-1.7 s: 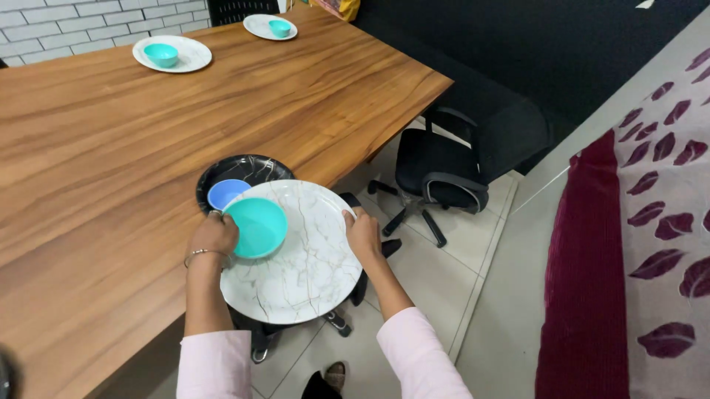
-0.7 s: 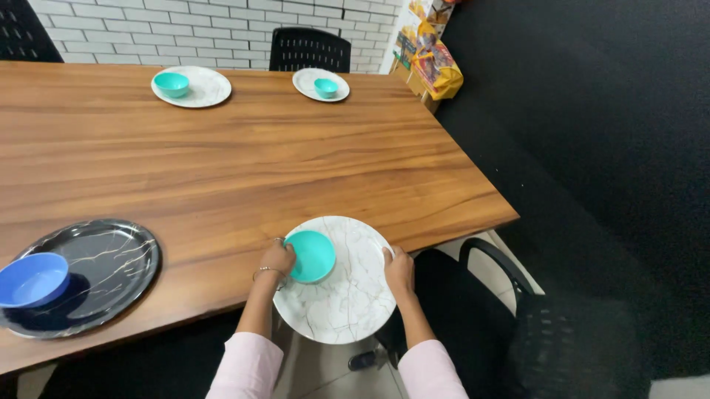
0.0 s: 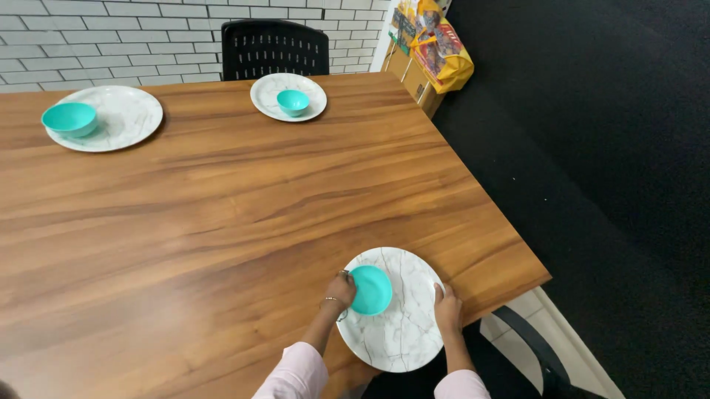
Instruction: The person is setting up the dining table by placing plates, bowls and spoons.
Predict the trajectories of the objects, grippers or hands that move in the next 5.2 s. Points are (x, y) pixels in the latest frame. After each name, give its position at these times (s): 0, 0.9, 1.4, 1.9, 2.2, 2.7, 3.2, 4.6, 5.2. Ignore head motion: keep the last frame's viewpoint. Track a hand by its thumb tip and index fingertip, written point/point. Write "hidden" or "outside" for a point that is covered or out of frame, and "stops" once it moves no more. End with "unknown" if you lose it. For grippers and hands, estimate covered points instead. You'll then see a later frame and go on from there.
white marble plate: (392, 309) (366, 325) (366, 325) hidden hidden hidden hidden hidden hidden
left hand: (350, 273)/(347, 274) (333, 267)/(323, 254) (107, 367)/(79, 347) outside unknown
right hand: (437, 284)/(441, 284) (385, 258)/(388, 248) (117, 353)/(115, 317) outside outside unknown

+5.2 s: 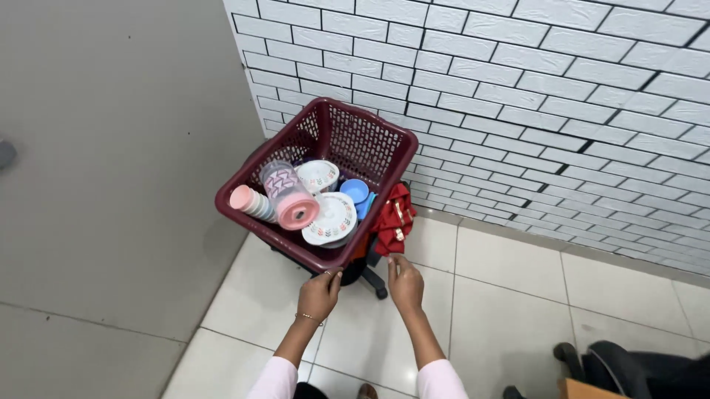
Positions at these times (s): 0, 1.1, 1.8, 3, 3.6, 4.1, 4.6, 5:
red cloth: (393, 219) (387, 177) (407, 174) (393, 175) (394, 190) (393, 192) (391, 194) (402, 204)
blue plastic spoon: hidden hidden hidden hidden (362, 189) (336, 206) stops
left hand: (339, 274)/(341, 270) (372, 173)/(377, 175) (367, 228)/(367, 230) (364, 185)/(368, 175) (364, 199)/(354, 200) (334, 234)/(324, 216) (339, 238)/(326, 224) (363, 225)/(365, 228)
right hand: (390, 259)/(393, 255) (391, 166)/(397, 148) (411, 177)/(420, 163) (395, 171)/(408, 159) (396, 187)/(408, 174) (394, 189)/(408, 175) (390, 190)/(402, 176) (408, 196)/(421, 186)

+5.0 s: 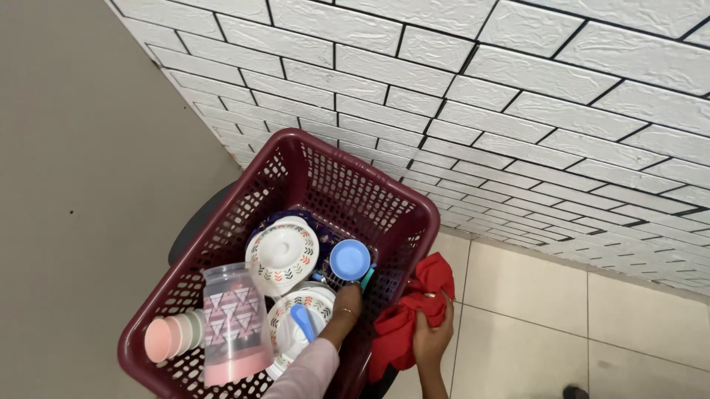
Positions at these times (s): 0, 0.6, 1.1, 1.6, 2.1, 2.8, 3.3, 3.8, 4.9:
red cloth: (410, 314) (413, 304) (406, 309) (378, 305) (387, 289) (405, 311) (390, 314) (411, 314) (372, 318)
teal plastic spoon: (367, 277) (369, 272) (368, 270) (341, 293) (361, 307) (299, 321) (301, 321) (299, 330) (299, 330)
teal plastic spoon: hidden hidden hidden hidden (358, 291) (358, 291) (358, 291) (370, 272) hidden
left hand: (355, 290)/(357, 292) (363, 292)/(365, 279) (363, 276)/(359, 273) (350, 274)/(324, 253) (362, 312)/(367, 318) (302, 333)/(297, 334) (309, 334)/(303, 342) (356, 281)/(355, 285) (359, 294)/(356, 298)
right hand: (420, 307)/(440, 288) (422, 306)/(443, 287) (415, 304)/(435, 285) (377, 305)/(371, 272) (382, 285)/(383, 268) (425, 287)/(441, 275) (394, 307)/(405, 297) (429, 305)/(439, 297) (369, 326)/(361, 287)

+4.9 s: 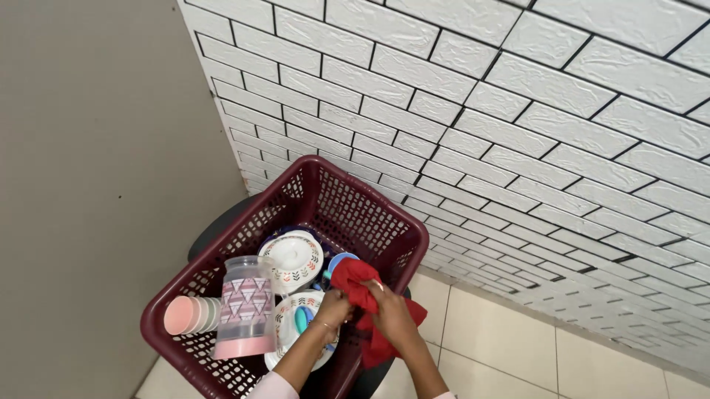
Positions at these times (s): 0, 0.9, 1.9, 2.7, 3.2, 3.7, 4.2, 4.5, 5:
red cloth: (372, 305) (367, 313) (390, 312) (394, 312) (393, 313) (384, 299) (381, 286) (369, 290) (353, 302)
teal plastic spoon: hidden (372, 278) (307, 337) (306, 320) stops
blue plastic spoon: (341, 294) (341, 294) (341, 294) (348, 288) (350, 285) (364, 272) (369, 300) (354, 299) (335, 306)
left hand: (356, 295)/(353, 299) (351, 314)/(351, 297) (301, 350)/(294, 341) (346, 298)/(346, 301) (352, 293)/(350, 292) (374, 284)/(368, 280) (366, 295)/(369, 301) (356, 305)/(352, 286) (353, 311)/(353, 307)
right hand: (368, 312)/(364, 277) (358, 290)/(367, 274) (412, 287)/(417, 283) (412, 293)/(417, 289) (415, 303)/(421, 298) (387, 279)/(400, 270) (377, 276)/(392, 258) (358, 293)/(376, 257) (356, 303)/(356, 280)

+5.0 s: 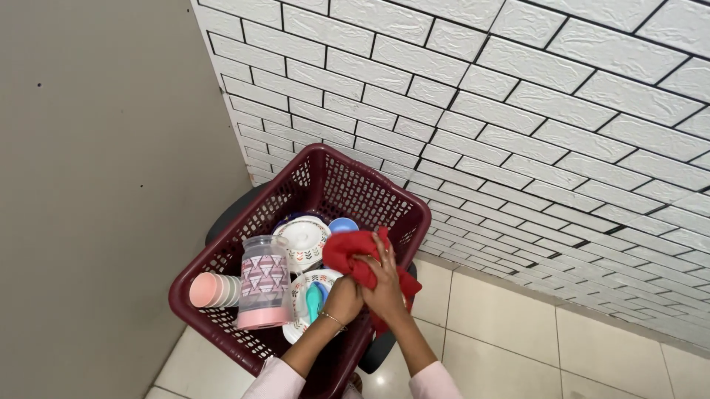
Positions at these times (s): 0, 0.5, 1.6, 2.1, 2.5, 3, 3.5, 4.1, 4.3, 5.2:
red cloth: (364, 266) (387, 286) (385, 299) (396, 294) (377, 297) (377, 264) (374, 277) (377, 291) (381, 294) (365, 293)
blue plastic spoon: (346, 276) (332, 285) (309, 302) (309, 302) (309, 302) (309, 302) (309, 302) (309, 302) (309, 302) hidden
blue plastic spoon: (349, 258) (349, 258) (349, 258) (364, 258) (364, 247) (362, 258) (362, 258) (300, 282) (296, 285) (306, 297)
left hand: (362, 282)/(362, 278) (330, 305)/(329, 293) (354, 261)/(350, 262) (357, 262)/(357, 261) (369, 259)/(365, 246) (353, 271)/(344, 250) (359, 287)/(356, 268) (305, 290)/(299, 294) (302, 295)/(297, 299) (311, 312)/(301, 313)
right hand: (366, 268)/(366, 245) (414, 243)/(409, 244) (408, 266)/(409, 266) (412, 273)/(412, 271) (380, 263)/(383, 250) (378, 254)/(379, 234) (368, 256)/(367, 248) (380, 255)/(389, 244) (383, 255)/(400, 242) (340, 274)/(339, 268)

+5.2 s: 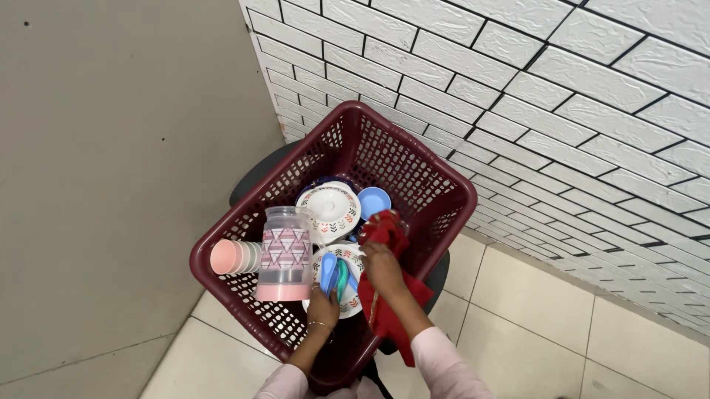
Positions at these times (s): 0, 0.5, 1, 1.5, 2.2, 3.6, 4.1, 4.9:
teal plastic spoon: (342, 278) (341, 280) (333, 259) (380, 234) (525, 308) outside outside outside
teal plastic spoon: (344, 276) (344, 279) (335, 258) (383, 232) (528, 310) outside outside outside
blue plastic spoon: hidden hidden hidden (377, 246) (503, 307) outside outside outside
blue plastic spoon: (328, 272) (335, 272) (342, 266) (389, 252) (509, 324) outside outside outside
left hand: (333, 287)/(323, 286) (331, 293)/(322, 283) (339, 285)/(329, 278) (377, 260)/(366, 248) (499, 322)/(501, 297) outside outside outside
right hand: (365, 257)/(365, 250) (337, 287)/(348, 280) (342, 279)/(346, 268) (383, 256)/(383, 246) (513, 330)/(516, 317) outside outside outside

